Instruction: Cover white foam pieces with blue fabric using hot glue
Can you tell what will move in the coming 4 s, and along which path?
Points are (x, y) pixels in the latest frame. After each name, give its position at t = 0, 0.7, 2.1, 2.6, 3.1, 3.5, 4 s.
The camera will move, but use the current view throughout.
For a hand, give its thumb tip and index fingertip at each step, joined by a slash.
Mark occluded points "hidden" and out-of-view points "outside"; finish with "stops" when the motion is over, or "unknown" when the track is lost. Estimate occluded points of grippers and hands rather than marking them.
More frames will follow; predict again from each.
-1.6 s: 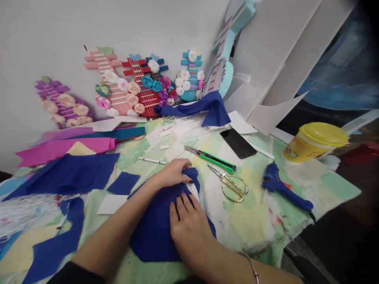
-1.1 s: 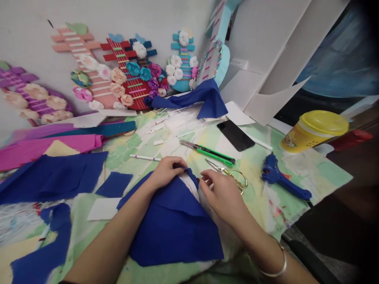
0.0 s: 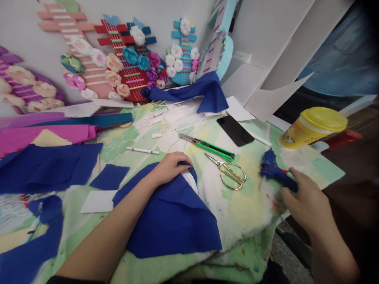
blue hot glue gun: (276, 171) hidden (213, 187) (219, 193) (228, 194) (222, 196) (221, 198)

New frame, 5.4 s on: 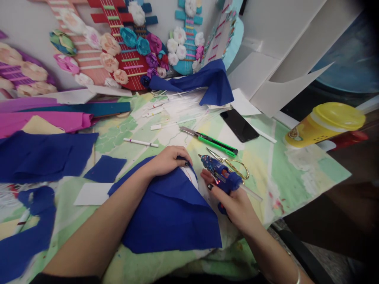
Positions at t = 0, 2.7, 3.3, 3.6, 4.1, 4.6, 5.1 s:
blue hot glue gun: (221, 173) (216, 153) (208, 170) (199, 162) (196, 160) stops
left hand: (186, 164)/(193, 166) (185, 157)/(187, 156) (186, 154)/(189, 154) (183, 152)/(189, 150) (181, 152)/(186, 147) stops
right hand: (211, 185)/(205, 172) (201, 161)/(204, 151) (204, 181)/(205, 181) (197, 173)/(203, 182) (194, 169)/(200, 178) stops

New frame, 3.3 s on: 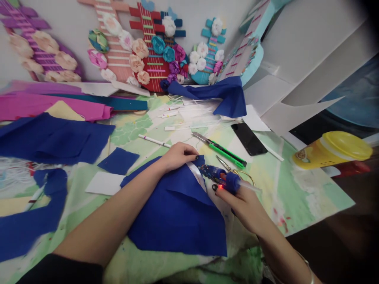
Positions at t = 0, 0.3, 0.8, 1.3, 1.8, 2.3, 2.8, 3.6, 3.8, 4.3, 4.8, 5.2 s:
blue hot glue gun: (221, 177) (211, 168) (208, 165) (208, 164) (208, 164) (212, 167) (219, 174) (230, 183) (236, 186) (256, 189) (234, 189) (220, 181)
left hand: (198, 158)/(201, 159) (196, 156)/(201, 155) (193, 156)/(199, 151) (190, 157)/(197, 152) (191, 157)/(197, 152) (192, 157)/(197, 152) (192, 157)/(197, 152) (193, 158)/(198, 154) (197, 163)/(202, 157) (198, 163)/(201, 165) (199, 159)/(202, 158) (198, 160)/(201, 162)
right hand: (217, 187)/(216, 188) (209, 179)/(214, 188) (207, 174)/(211, 184) (208, 173)/(212, 185) (207, 173)/(213, 185) (211, 177)/(219, 189) (217, 185)/(223, 194) (226, 192)/(226, 200) (230, 195)/(227, 198) (243, 198)/(235, 199) (228, 199)/(224, 194) (216, 190)/(216, 194)

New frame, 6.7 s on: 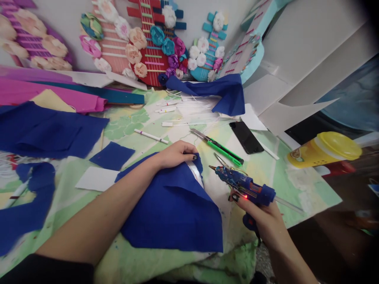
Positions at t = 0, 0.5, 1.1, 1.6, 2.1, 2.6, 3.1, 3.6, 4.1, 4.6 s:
foam piece wrapped in blue fabric: (172, 203) (172, 203) (172, 203) (173, 203) (172, 203) (173, 203) (172, 204) (173, 208) (169, 227) (174, 229)
blue hot glue gun: (245, 185) (263, 188) (279, 187) (280, 190) stops
left hand: (197, 160)/(199, 161) (197, 160)/(197, 162) (194, 160)/(197, 160) (196, 159)/(197, 158) (195, 158)/(198, 155) (197, 145)/(197, 139) (188, 131)/(188, 130) (184, 145)/(190, 147) (200, 178)/(206, 182) (205, 186)/(210, 190)
right hand: (235, 195)/(231, 193) (248, 195)/(245, 194) (272, 194)/(280, 193) (216, 182)/(206, 164) (217, 173)/(209, 155) (209, 171)/(202, 153) (191, 156)/(187, 151) (193, 156)/(188, 156) (210, 178)/(209, 185) (218, 188)/(216, 191)

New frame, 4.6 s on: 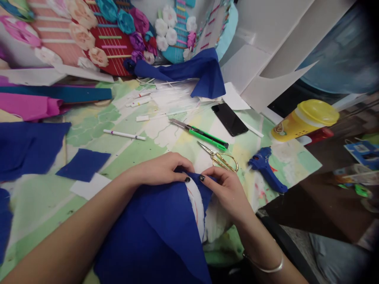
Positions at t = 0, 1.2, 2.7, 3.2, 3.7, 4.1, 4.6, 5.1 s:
foam piece wrapped in blue fabric: (156, 230) (151, 230) (150, 233) (145, 235) (147, 232) (150, 229) (153, 227) (153, 230)
left hand: (188, 178)/(194, 181) (184, 174)/(193, 169) (185, 156)/(195, 153) (186, 151)/(192, 146) (181, 148)/(187, 143) (177, 148)/(183, 140) (182, 157)/(185, 150) (182, 158)/(184, 152)
right hand: (201, 178)/(200, 181) (194, 179)/(188, 186) (194, 175)/(188, 185) (193, 182)/(182, 193) (215, 188)/(206, 183) (212, 212)/(201, 192) (215, 212)/(212, 184) (201, 207)/(206, 173)

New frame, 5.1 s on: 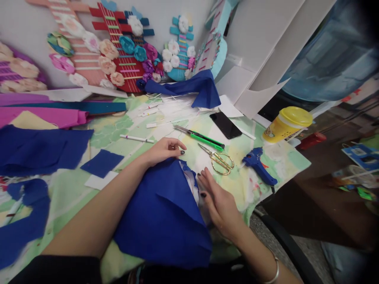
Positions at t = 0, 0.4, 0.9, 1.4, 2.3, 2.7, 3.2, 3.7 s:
foam piece wrapped in blue fabric: (162, 211) (163, 213) (162, 214) (162, 216) (173, 164) (167, 157) (170, 158) (169, 162)
left hand: (185, 155)/(187, 151) (185, 155)/(187, 152) (185, 154)/(187, 152) (185, 153)/(187, 152) (180, 189)/(181, 147) (175, 181)/(183, 180) (175, 173)/(172, 181) (163, 165)/(157, 175)
right hand: (201, 193)/(205, 166) (191, 195)/(194, 162) (182, 186)/(184, 153) (184, 192)/(187, 157) (198, 149)/(198, 150) (196, 154)/(194, 152) (197, 154)/(194, 150) (194, 160)/(196, 149)

